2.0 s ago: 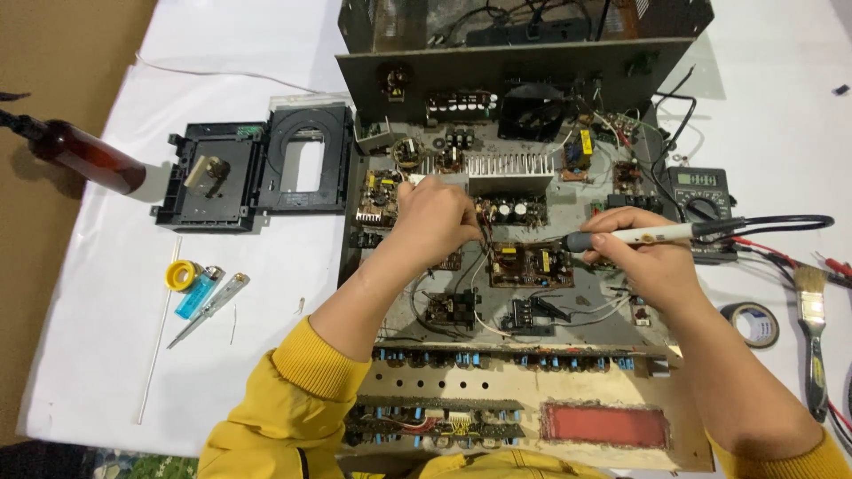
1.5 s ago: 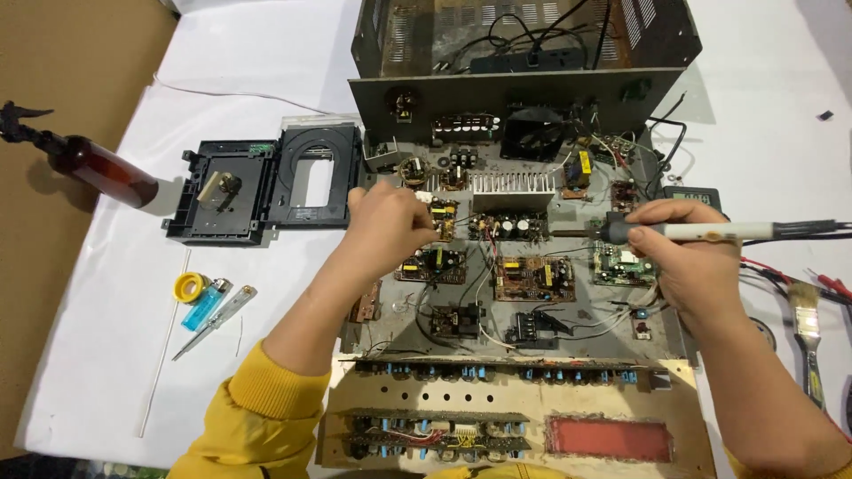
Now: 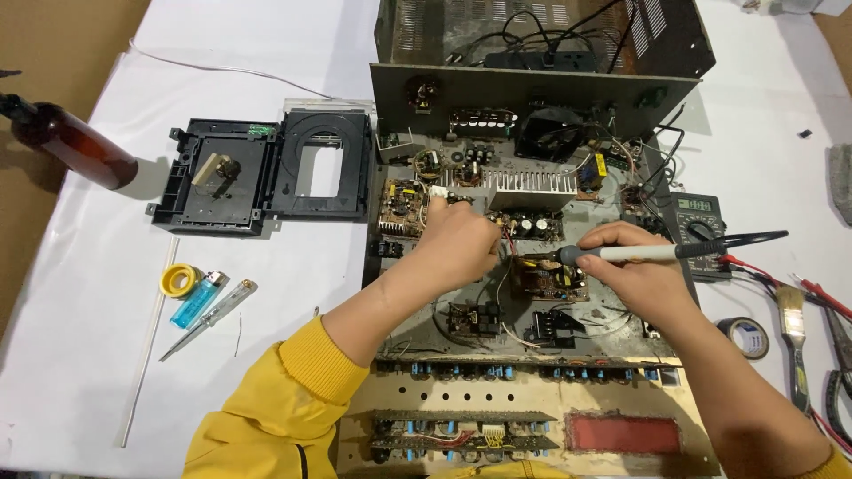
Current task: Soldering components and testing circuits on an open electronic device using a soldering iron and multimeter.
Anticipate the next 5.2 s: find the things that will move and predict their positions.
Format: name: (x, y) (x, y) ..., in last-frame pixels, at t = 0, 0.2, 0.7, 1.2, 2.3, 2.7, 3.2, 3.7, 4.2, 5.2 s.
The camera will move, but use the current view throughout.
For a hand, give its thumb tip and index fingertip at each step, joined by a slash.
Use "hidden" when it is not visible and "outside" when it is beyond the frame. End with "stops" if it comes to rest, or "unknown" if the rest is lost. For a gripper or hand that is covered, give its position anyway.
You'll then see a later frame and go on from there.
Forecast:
white and grey soldering iron: (616, 253) (622, 255) (617, 257) (616, 258) (611, 259) (633, 262) (618, 292) (617, 294) (636, 298) (704, 341)
thin piece of solder wire: (506, 259) (507, 260) (493, 259) (487, 262) (493, 266) (472, 274) hidden hidden hidden (654, 399)
left hand: (487, 260)/(482, 258) (483, 265)/(478, 265) (472, 260)/(467, 259) (467, 263)/(461, 261) (472, 265)/(468, 266) (458, 277)/(450, 279) (489, 297)/(482, 294) (486, 297)/(482, 299) (490, 313)/(472, 324) (643, 398)/(614, 400)
right hand: (582, 256)/(586, 243) (587, 257)/(591, 245) (583, 258)/(585, 246) (581, 260)/(584, 245) (577, 261)/(580, 247) (599, 267)/(601, 256) (589, 291)/(586, 278) (589, 295)/(584, 282) (613, 299)/(611, 288) (644, 367)/(625, 327)

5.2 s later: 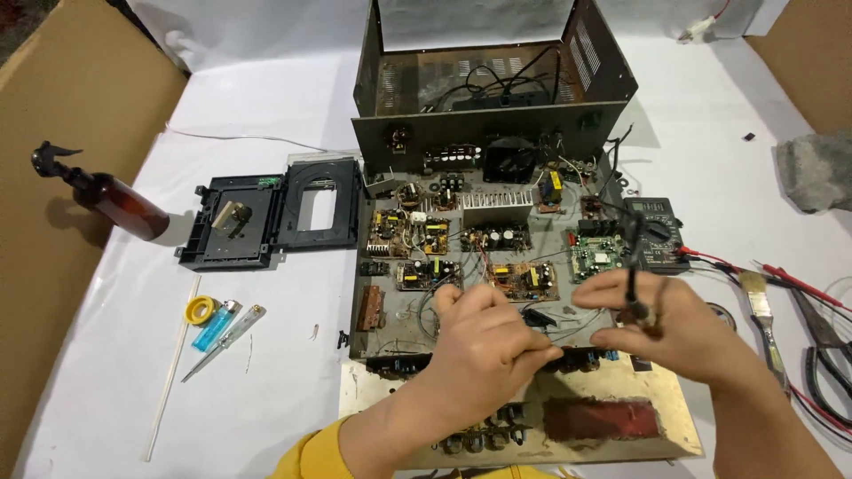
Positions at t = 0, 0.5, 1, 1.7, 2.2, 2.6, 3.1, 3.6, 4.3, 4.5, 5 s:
white and grey soldering iron: (640, 313) (664, 347) (688, 284) (495, 166) (479, 193) stops
thin piece of solder wire: (575, 349) (585, 359) hidden hidden (414, 210) (417, 208) (416, 207) (416, 207) (407, 204) (394, 203) (415, 205)
left hand: (567, 350)/(544, 354) (572, 375)/(545, 374) (462, 311)/(437, 320) (404, 208)/(401, 212) (403, 214)/(399, 217) (404, 213)/(399, 216) (404, 212)/(398, 217) (404, 212)/(400, 216) (391, 210)/(385, 211) (380, 209)/(375, 211) (402, 209)/(399, 212)
right hand: (594, 342)/(576, 310) (619, 358)/(615, 364) (661, 282)/(627, 280) (468, 175)/(469, 174) (464, 195)/(461, 189) (460, 195)/(457, 190) (458, 194)/(455, 187) stops

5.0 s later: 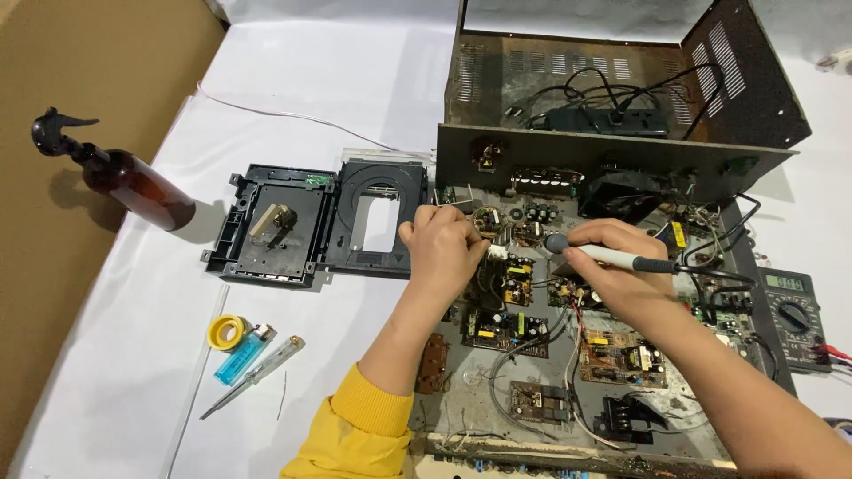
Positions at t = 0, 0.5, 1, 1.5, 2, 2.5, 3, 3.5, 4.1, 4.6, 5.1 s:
white and grey soldering iron: (594, 251) (587, 253) (587, 252) (586, 253) (584, 252) (588, 250) (586, 250) (599, 250) (575, 260) (569, 263) (558, 262)
thin piece of solder wire: (498, 241) (501, 244) (500, 243) (499, 242) (499, 241) (499, 239) (498, 240) (482, 238) (473, 238) (474, 238) (459, 229)
left hand: (480, 242)/(476, 247) (485, 244)/(479, 249) (487, 243)/(479, 251) (484, 245)/(480, 249) (482, 243)/(481, 247) (482, 243)/(480, 247) (484, 242)/(480, 245) (455, 240)/(452, 242) (451, 244)/(447, 245) (450, 241)/(448, 247) (439, 231)/(436, 235)
right hand: (570, 244)/(566, 235) (565, 247)/(561, 235) (564, 246)/(560, 234) (563, 247)/(559, 235) (563, 248)/(560, 237) (564, 245)/(561, 236) (563, 245)/(559, 235) (568, 245)/(567, 236) (549, 256)/(546, 245) (547, 260)/(542, 246) (544, 260)/(535, 245)

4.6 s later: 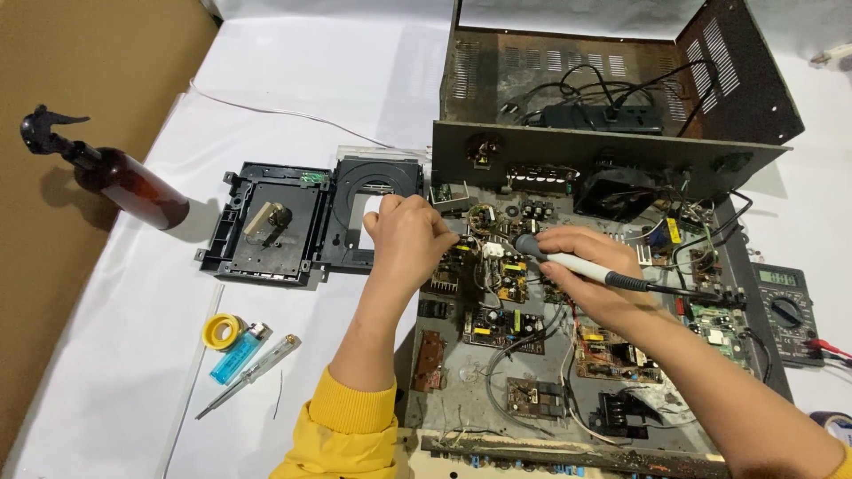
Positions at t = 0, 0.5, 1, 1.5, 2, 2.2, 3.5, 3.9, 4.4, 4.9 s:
white and grey soldering iron: (564, 261) (554, 260) (544, 258) (537, 259) (534, 258) (534, 257) (533, 264) (550, 258) (572, 263) (574, 261)
thin piece of solder wire: (470, 236) (455, 227) (456, 225) (455, 223) (457, 223) (457, 224) (458, 228) (453, 227) (454, 241) (451, 249)
left hand: (446, 239)/(444, 245) (436, 230)/(432, 233) (437, 229)/(434, 230) (437, 230)/(434, 229) (436, 229)/(433, 229) (437, 229)/(434, 230) (433, 232)/(430, 234) (433, 233)/(428, 234) (432, 242)/(425, 246) (426, 249)/(420, 252)
right hand: (543, 258)/(538, 243) (540, 258)/(531, 243) (533, 260)/(522, 241) (531, 262)/(520, 243) (529, 260)/(517, 241) (527, 261)/(517, 241) (526, 265)/(513, 246) (543, 258)/(534, 242) (544, 264)/(548, 253) (548, 265)/(550, 252)

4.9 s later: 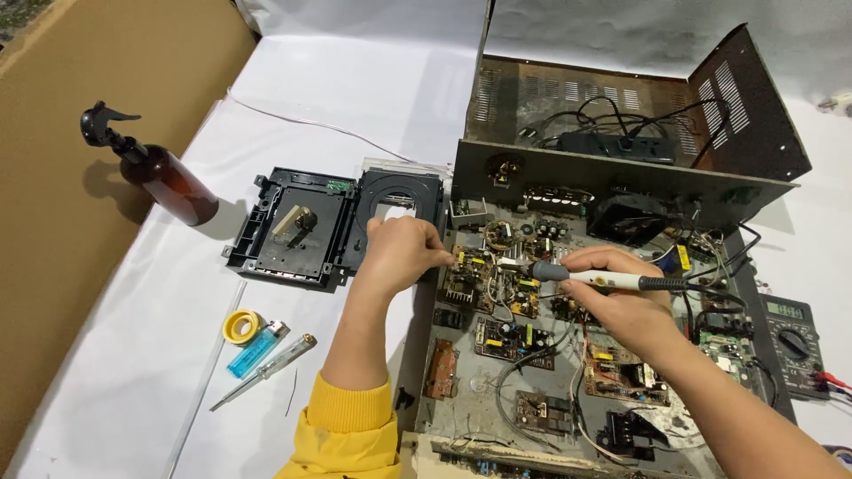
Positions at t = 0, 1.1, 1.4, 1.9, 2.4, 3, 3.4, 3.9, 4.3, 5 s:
white and grey soldering iron: (590, 277) (613, 269) (606, 285) (633, 291) (625, 301) (624, 296) (626, 294) (656, 276) (639, 283) (641, 284)
thin piece of solder wire: (470, 259) (486, 242) (548, 263) (576, 285) (573, 305) (565, 303) (566, 299) (585, 267) (579, 275) (589, 284)
left hand: (446, 258)/(440, 260) (472, 240)/(475, 237) (535, 260)/(539, 262) (567, 289)/(563, 289) (574, 312)/(568, 308) (542, 306)/(532, 315) (538, 304)/(528, 305) (554, 283)/(543, 245) (554, 281)/(544, 263) (574, 292)/(567, 285)
right hand: (564, 279)/(566, 267) (587, 267)/(592, 261) (574, 293)/(573, 264) (595, 286)/(593, 288) (577, 304)/(578, 311) (588, 294)/(597, 305) (590, 293)/(597, 302) (629, 260)/(635, 270) (614, 270)/(618, 278) (617, 269)/(623, 282)

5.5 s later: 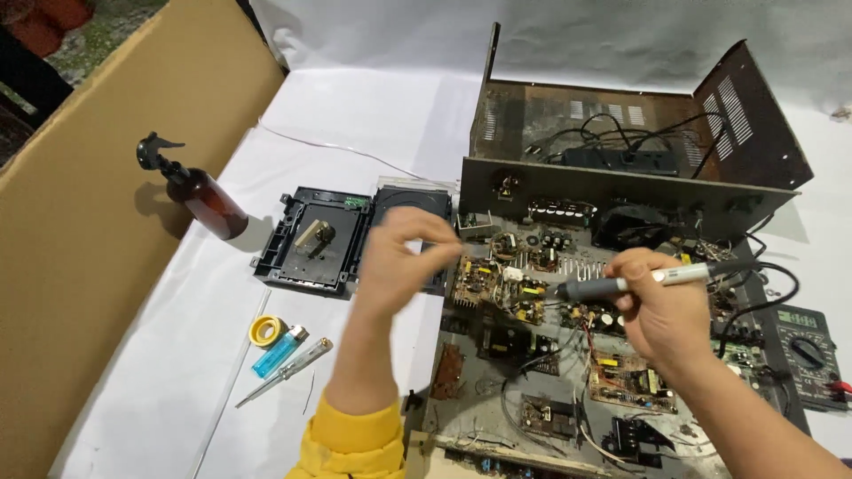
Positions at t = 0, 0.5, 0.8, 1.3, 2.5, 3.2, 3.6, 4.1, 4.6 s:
white and grey soldering iron: (642, 279) (596, 285) (580, 288) (563, 288) (568, 287) (556, 293) stops
thin piece of solder wire: (473, 245) (466, 258) (481, 266) (490, 271) (487, 267) (480, 274) (484, 279) (473, 274) (475, 276)
left hand: (450, 241)/(445, 245) (446, 259)/(447, 256) (464, 268)/(463, 266) (475, 271)/(476, 271) (465, 265)/(465, 265) (464, 273)/(464, 274) (468, 277)/(468, 278) (452, 273)/(454, 273) (458, 274)/(459, 274)
right hand: (632, 255)/(621, 270) (575, 276)/(567, 278) (557, 287)/(554, 282) (547, 289)/(542, 278) (551, 284)/(547, 275) (541, 294)/(535, 284) stops

